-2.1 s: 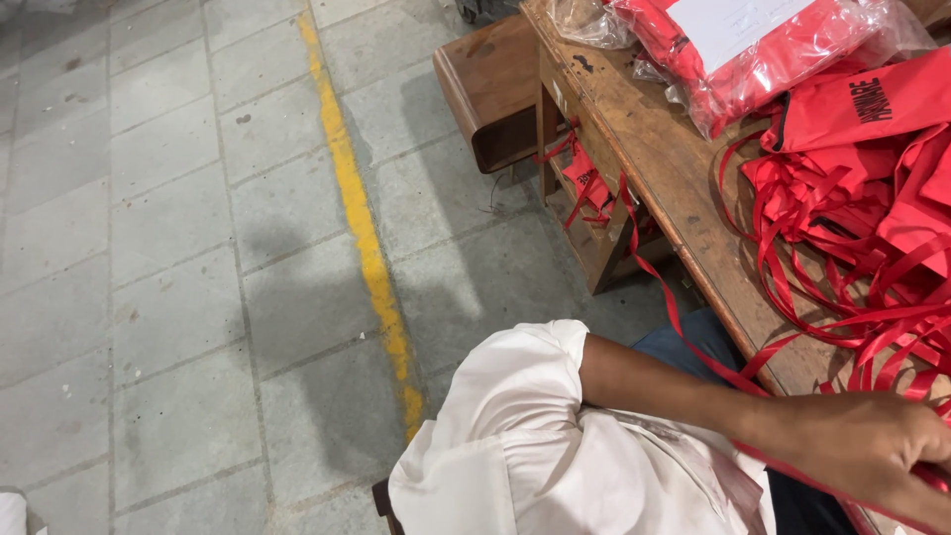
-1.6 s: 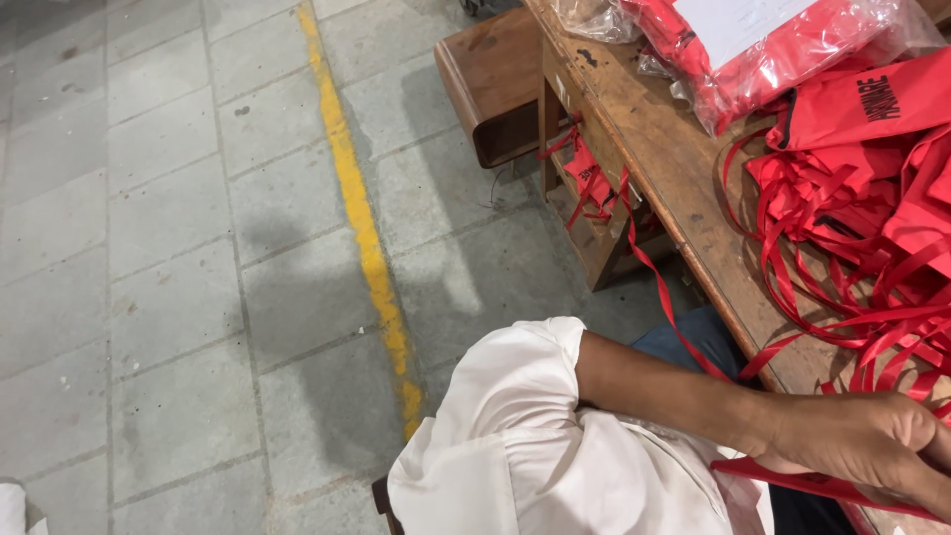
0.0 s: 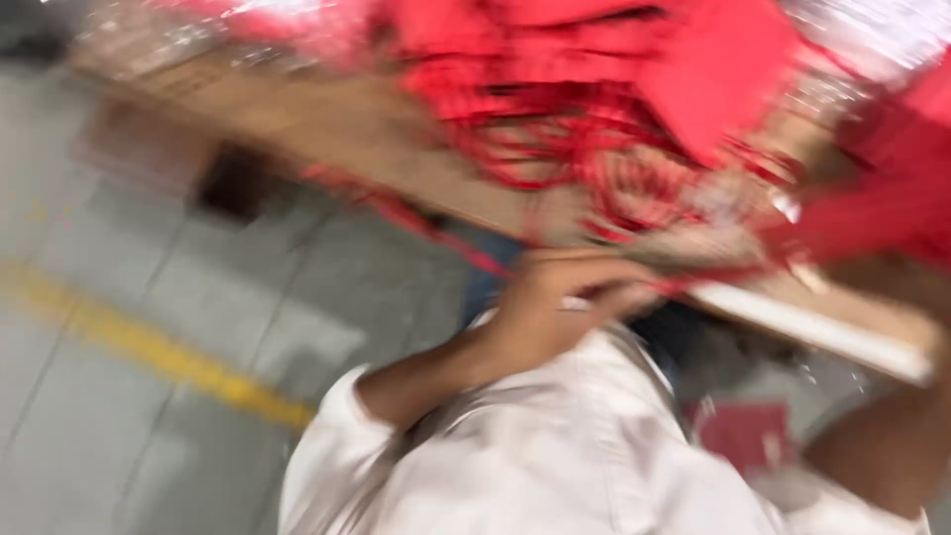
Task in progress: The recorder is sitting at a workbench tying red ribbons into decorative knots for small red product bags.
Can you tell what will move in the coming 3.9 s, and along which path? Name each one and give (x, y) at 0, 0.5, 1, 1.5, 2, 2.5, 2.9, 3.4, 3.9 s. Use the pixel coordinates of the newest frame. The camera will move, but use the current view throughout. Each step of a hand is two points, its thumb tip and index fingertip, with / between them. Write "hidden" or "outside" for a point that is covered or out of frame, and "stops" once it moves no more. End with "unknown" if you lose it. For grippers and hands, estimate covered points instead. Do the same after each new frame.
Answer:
small knife with a pale handle: (795, 260) (795, 260) (795, 260) (590, 292) (578, 320) (609, 329) (607, 321) (628, 297) (790, 291)
long red ribbon: (669, 285) (623, 261) (625, 291) (553, 320) (565, 318) (585, 313) (588, 299) (586, 283) (582, 274)
left hand: (644, 302)/(649, 284) (621, 268)/(617, 251) (607, 302)/(607, 284) (569, 337)/(535, 265) (566, 337)/(553, 247) (582, 350)/(606, 305) (588, 343)/(616, 233) (575, 298)/(586, 279) (574, 280)/(572, 267)
right hand: (853, 7)/(862, 21) (859, 169)/(867, 146) (788, 257)/(795, 259) (607, 320)/(623, 292) (600, 337)/(626, 326) (622, 337)/(648, 337) (624, 341)/(634, 337) (641, 317)/(661, 328) (784, 316)/(794, 343)

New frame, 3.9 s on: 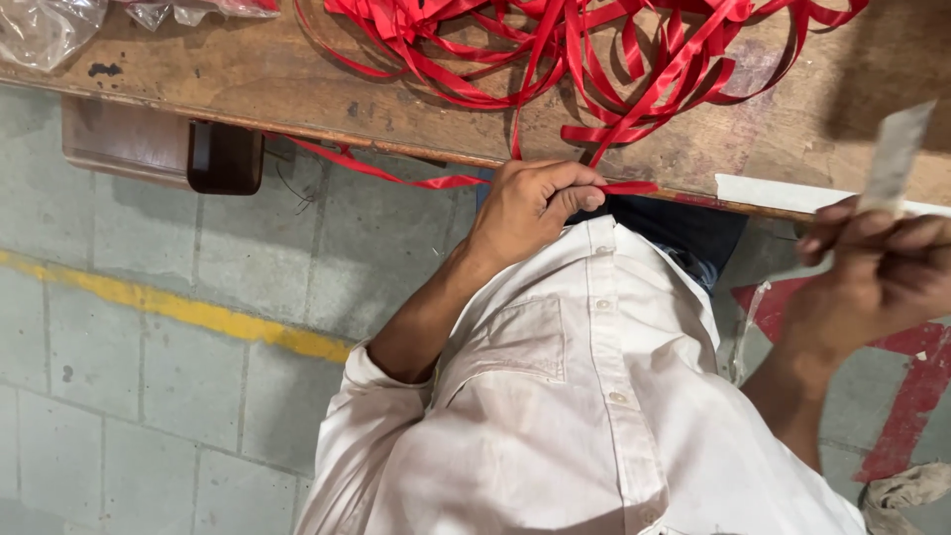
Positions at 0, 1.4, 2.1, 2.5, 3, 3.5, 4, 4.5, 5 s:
small knife with a pale handle: (887, 178) (920, 99) stops
long red ribbon: (612, 189) (566, 184) (624, 198) (625, 201) (627, 199) (655, 185) (736, 190) (707, 205) (731, 201)
red HARDWARE zip pouch: hidden hidden hidden hidden hidden (707, 26) (707, 26) (714, 33) (705, 67)
left hand: (602, 198)/(600, 182) (558, 212)/(551, 164) (618, 219)/(628, 182) (616, 223)/(625, 185) (616, 220)/(625, 184) (641, 202)/(632, 158) (704, 198)/(706, 124) (648, 170)/(689, 153) (652, 201)/(684, 184)
right hand: (878, 213)/(890, 244) outside outside outside outside (716, 177)/(714, 159) (746, 197)/(728, 193) (716, 209)/(694, 215) (729, 213)/(706, 210)

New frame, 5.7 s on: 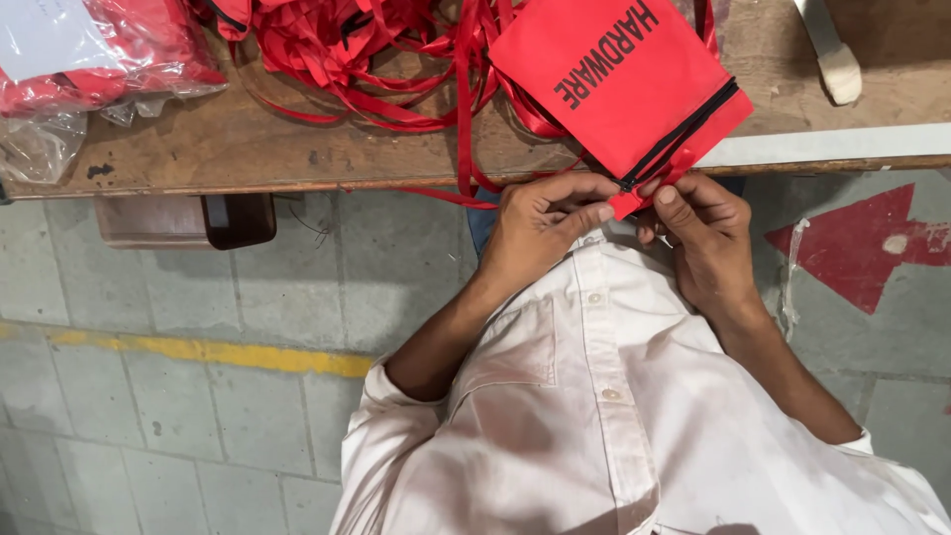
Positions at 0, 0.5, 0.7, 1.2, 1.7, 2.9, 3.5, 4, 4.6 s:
long red ribbon: (661, 180) (665, 185) (667, 186) (669, 184) (671, 184) (638, 224) (637, 223) (623, 238) (611, 238)
left hand: (609, 211)/(614, 187) (609, 219)/(607, 201) (617, 221)/(626, 196) (622, 228)/(634, 201) (622, 232)/(635, 201) (613, 208)/(622, 193) (613, 211)/(620, 188) (607, 208)/(615, 179) (614, 193)/(613, 173)
right hand: (667, 192)/(652, 191) (676, 196)/(659, 195) (681, 196)/(663, 195) (682, 193)/(666, 197) (681, 195)/(665, 199) (653, 239)/(642, 255) (654, 233)/(644, 251) (646, 224)/(637, 236) (639, 218)/(629, 224)

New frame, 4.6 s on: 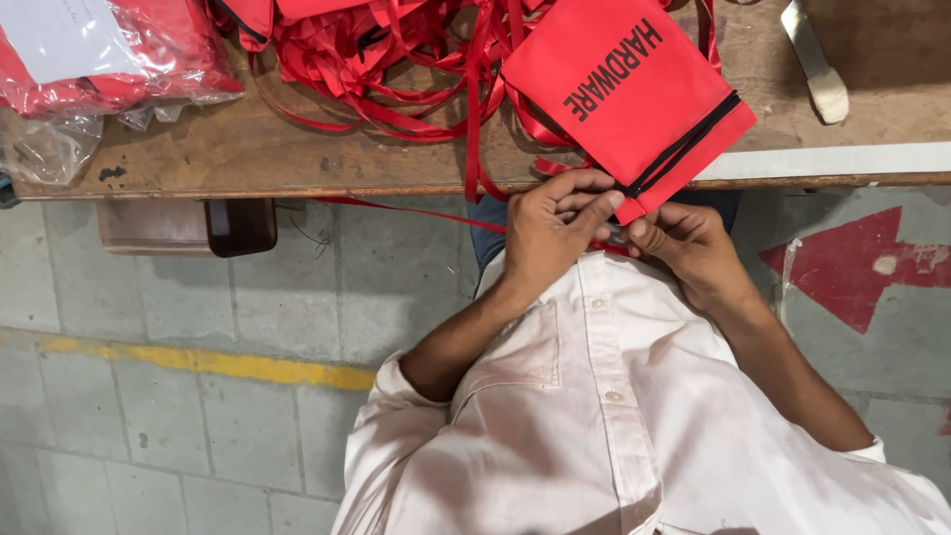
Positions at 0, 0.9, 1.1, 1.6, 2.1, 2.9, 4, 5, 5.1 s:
long red ribbon: (612, 245) (606, 234) (611, 231) (621, 215) (613, 214) (617, 217) (577, 193) (529, 135) (534, 149)
red HARDWARE zip pouch: (629, 97) (617, 90) (623, 91) (619, 87) (615, 86) (625, 73) (610, 54) (499, 53) (513, 52)
left hand: (616, 201)/(615, 182) (588, 213)/(583, 197) (590, 204)/(584, 194) (614, 225)/(606, 219) (595, 211)/(584, 205) (612, 234)/(599, 215) (565, 213)/(570, 214) (508, 138)/(525, 105) (512, 153)/(538, 114)
right hand: (638, 227)/(629, 232) (629, 221)/(632, 210) (636, 227)/(673, 206) (615, 226)/(617, 189) (601, 224)/(610, 193) (622, 187)/(631, 180) (585, 152)/(594, 145) (545, 169)/(544, 144) (555, 171)/(539, 144)

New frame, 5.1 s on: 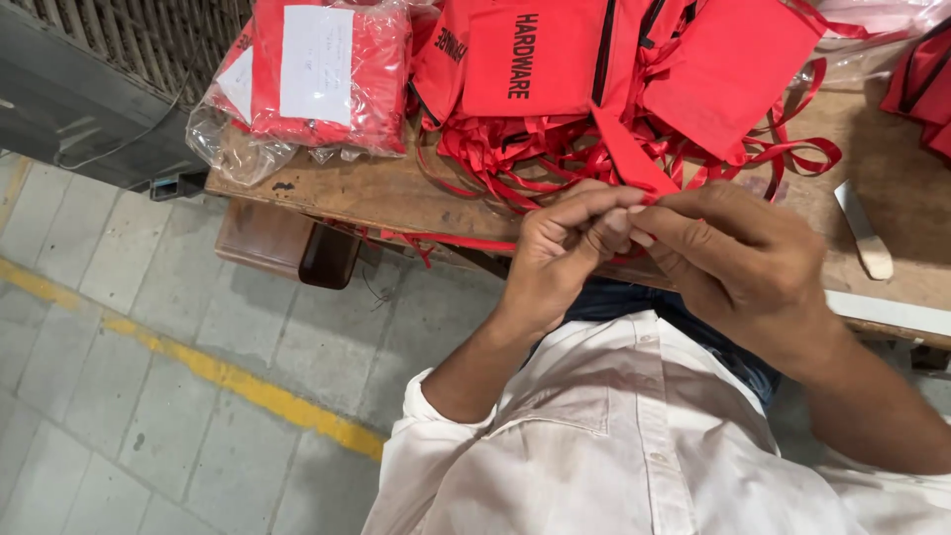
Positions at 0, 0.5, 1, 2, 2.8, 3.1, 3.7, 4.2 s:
long red ribbon: (633, 215) (608, 218) (618, 226) (632, 234) (630, 235) (619, 249) (621, 242) (619, 253)
red HARDWARE zip pouch: (635, 156) (652, 248) (613, 303) (616, 269) (592, 297) (630, 282) (644, 296) (637, 300)
left hand: (616, 216)/(637, 199) (623, 236)/(608, 218) (611, 236)/(605, 210) (613, 240)/(617, 221) (604, 243)/(625, 230) (617, 272)/(630, 267) (613, 253)/(610, 231) (618, 251)/(614, 234)
right hand: (646, 230)/(642, 208) (626, 214)/(623, 194) (628, 207)/(612, 209) (649, 229)/(655, 224) (650, 272)/(621, 249) (657, 250)/(632, 234) (639, 234)/(625, 228) (628, 256)/(615, 247)

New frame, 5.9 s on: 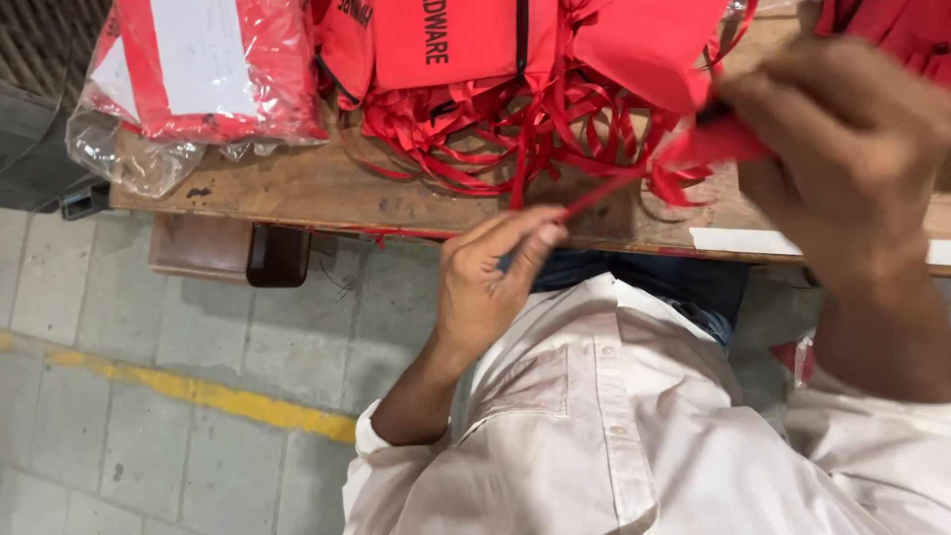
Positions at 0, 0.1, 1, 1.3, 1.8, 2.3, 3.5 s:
small knife with a pale handle: (789, 179) (789, 179) (789, 179) (765, 158) (707, 213) (568, 279) (620, 275)
long red ribbon: (572, 211) (545, 192) (594, 237) (589, 242) (561, 282) (578, 300) (604, 264)
red HARDWARE zip pouch: (728, 141) (731, 92) hidden hidden hidden hidden hidden
left hand: (555, 234)/(559, 217) (533, 214)/(535, 198) (592, 245)/(597, 232) (586, 248)/(591, 239) (574, 294)/(571, 270) (573, 312)/(580, 313) (601, 267)/(606, 264)
right hand: (772, 128)/(761, 75) (820, 77)/(812, 20) unknown

